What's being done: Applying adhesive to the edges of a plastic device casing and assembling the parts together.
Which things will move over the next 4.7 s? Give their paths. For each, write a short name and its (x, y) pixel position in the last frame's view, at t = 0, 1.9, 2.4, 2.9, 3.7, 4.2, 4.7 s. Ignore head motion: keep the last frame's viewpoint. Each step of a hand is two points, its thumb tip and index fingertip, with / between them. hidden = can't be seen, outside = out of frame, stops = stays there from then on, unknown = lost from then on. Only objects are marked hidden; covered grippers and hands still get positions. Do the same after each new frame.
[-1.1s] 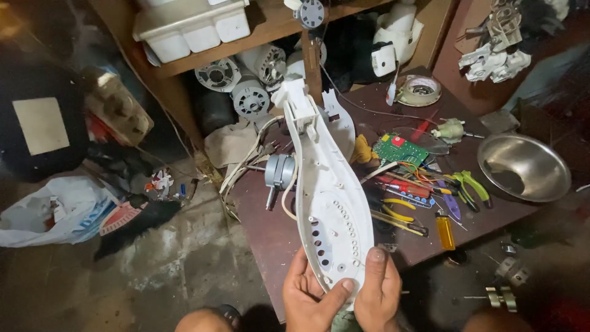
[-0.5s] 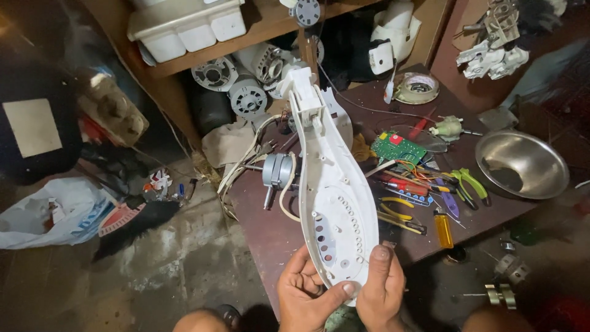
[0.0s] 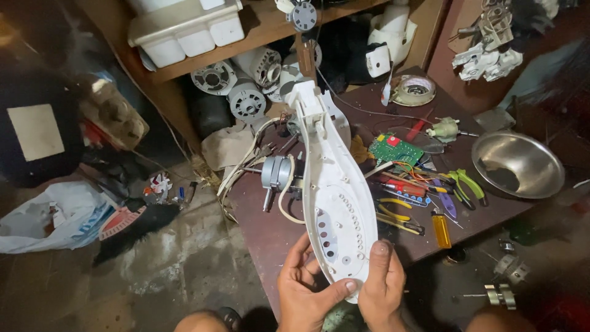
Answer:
small white glue bottle: (386, 93) (389, 85) (362, 116) (349, 275) (327, 255) (326, 253) (349, 229)
right hand: (380, 246)/(359, 246) (396, 78)/(404, 70) (384, 105)/(380, 112) (354, 253)/(357, 260) (441, 173)/(440, 171) (398, 226)/(410, 237) (352, 244)/(355, 224)

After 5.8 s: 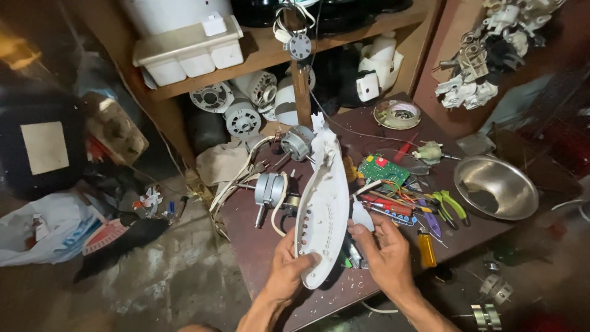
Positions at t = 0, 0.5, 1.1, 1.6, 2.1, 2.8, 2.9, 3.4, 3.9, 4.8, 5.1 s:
white plastic fan casing: (324, 205) (315, 204) (313, 203) (315, 211) (319, 213) (320, 213) (319, 213) (316, 213) (322, 213) (316, 223) (314, 246)
small white glue bottle: (361, 216) (357, 246) (347, 264) (337, 264) (330, 266) (329, 266) (331, 266) (358, 260) (337, 271) (370, 257) (382, 256)
left hand: (321, 259)/(320, 228) (310, 268)/(303, 223) (304, 265)/(295, 221) (306, 269)/(297, 224) (311, 269)/(301, 225) (310, 269)/(302, 227) (309, 269)/(302, 225) (309, 273)/(300, 226) (311, 271)/(302, 228) (309, 278)/(301, 231) (302, 285)/(300, 239)
right hand: (356, 230)/(359, 217) (362, 259)/(360, 242) (353, 272)/(351, 256) (351, 274)/(345, 262) (347, 279)/(337, 269) (349, 277)/(334, 268) (348, 278)/(336, 266) (364, 268)/(364, 250) (349, 283)/(346, 274) (378, 265)/(381, 252) (389, 263)/(392, 250)

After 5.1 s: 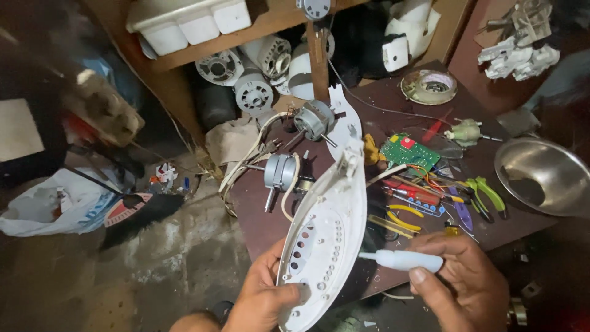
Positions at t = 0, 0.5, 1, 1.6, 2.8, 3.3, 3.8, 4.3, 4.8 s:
white plastic fan casing: (328, 235) (337, 252) (350, 249) (353, 248) (355, 248) (358, 247) (353, 244) (348, 231) (346, 236)
small white glue bottle: (406, 261) (392, 277) (402, 266) (377, 275) (392, 261) (386, 259) (418, 253) (392, 285) (374, 284)
left hand: (312, 287)/(312, 232) (308, 306)/(321, 256) (317, 312)/(326, 252) (319, 305)/(325, 249) (317, 312)/(323, 255) (327, 316)/(329, 257) (315, 310)/(318, 255) (325, 306)/(329, 243) (326, 304)/(324, 243)
right hand: (414, 270)/(418, 255) (403, 284)/(399, 265) (412, 272)/(406, 259) (392, 280)/(385, 271) (411, 266)/(404, 258) (406, 264)/(398, 259) (425, 261)/(424, 245) (404, 289)/(395, 277) (390, 289)/(383, 281)

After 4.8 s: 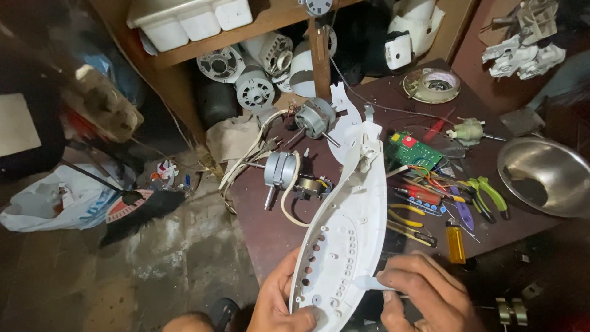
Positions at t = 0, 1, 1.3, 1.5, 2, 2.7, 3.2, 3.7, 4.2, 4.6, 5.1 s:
white plastic fan casing: (344, 234) (337, 235) (333, 233) (333, 231) (352, 240) (353, 242) (357, 237) (375, 221) (379, 217) (385, 214) (363, 204)
small white glue bottle: (371, 283) (400, 270) (428, 228) (422, 238) (418, 236) (429, 239) (435, 240) (456, 231) (459, 232) (465, 233) (417, 245)
left hand: (322, 302)/(322, 241) (314, 304)/(327, 239) (316, 302)/(325, 240) (316, 305)/(318, 239) (331, 319)/(332, 247) (258, 267)/(310, 234) (313, 331)/(284, 232) (327, 319)/(279, 231) (347, 314)/(325, 242) (352, 321)/(328, 242) (375, 283)/(301, 221)
right hand: (387, 287)/(380, 280) (412, 276)/(412, 259) (433, 248)/(424, 204) (412, 257)/(398, 244) (395, 232)/(381, 207) (398, 228)/(389, 208) (403, 228)/(398, 201) (425, 216)/(432, 223) (427, 217)/(417, 191) (432, 217)/(419, 189) (387, 233)/(385, 218)

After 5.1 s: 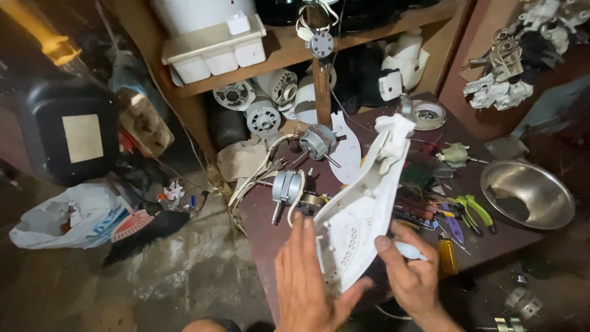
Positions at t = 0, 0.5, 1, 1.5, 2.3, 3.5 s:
white plastic fan casing: (360, 212) (307, 199) (275, 205) (263, 205) (274, 208) hidden
small white glue bottle: (408, 251) (383, 234) (339, 279) (338, 279) (324, 283) (324, 283)
left hand: (371, 279)/(306, 223) (280, 258)/(324, 227) (249, 252)/(301, 221) (241, 253)/(290, 221) (255, 254)/(302, 224) unknown
right hand: (381, 240)/(380, 228) (374, 243)/(370, 230) (340, 289)/(334, 271) (337, 289)/(340, 268) (326, 322)/(321, 285) (309, 309)/(305, 299)

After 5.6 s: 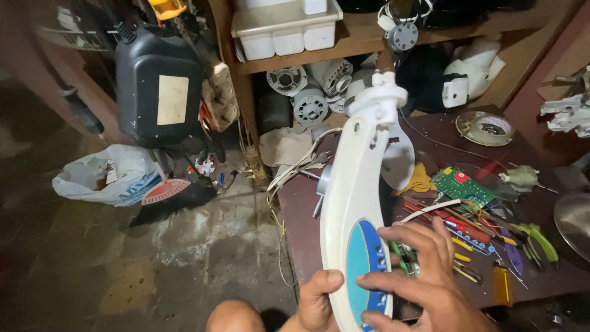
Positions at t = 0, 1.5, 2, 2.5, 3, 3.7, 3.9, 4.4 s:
white plastic fan casing: hidden (345, 207) (393, 187) (408, 189) (413, 193) (415, 188) (413, 189) (422, 197)
yellow cloth: (419, 179) (419, 179) (419, 179) hidden hidden (446, 170) (474, 146) (579, 196)
right hand: (363, 314)/(359, 284) (369, 284)/(358, 264) (483, 235)/(483, 214) (487, 245)/(498, 216) (459, 212)/(459, 205) (456, 161)/(451, 163) (497, 141)/(491, 148) outside/(589, 163)

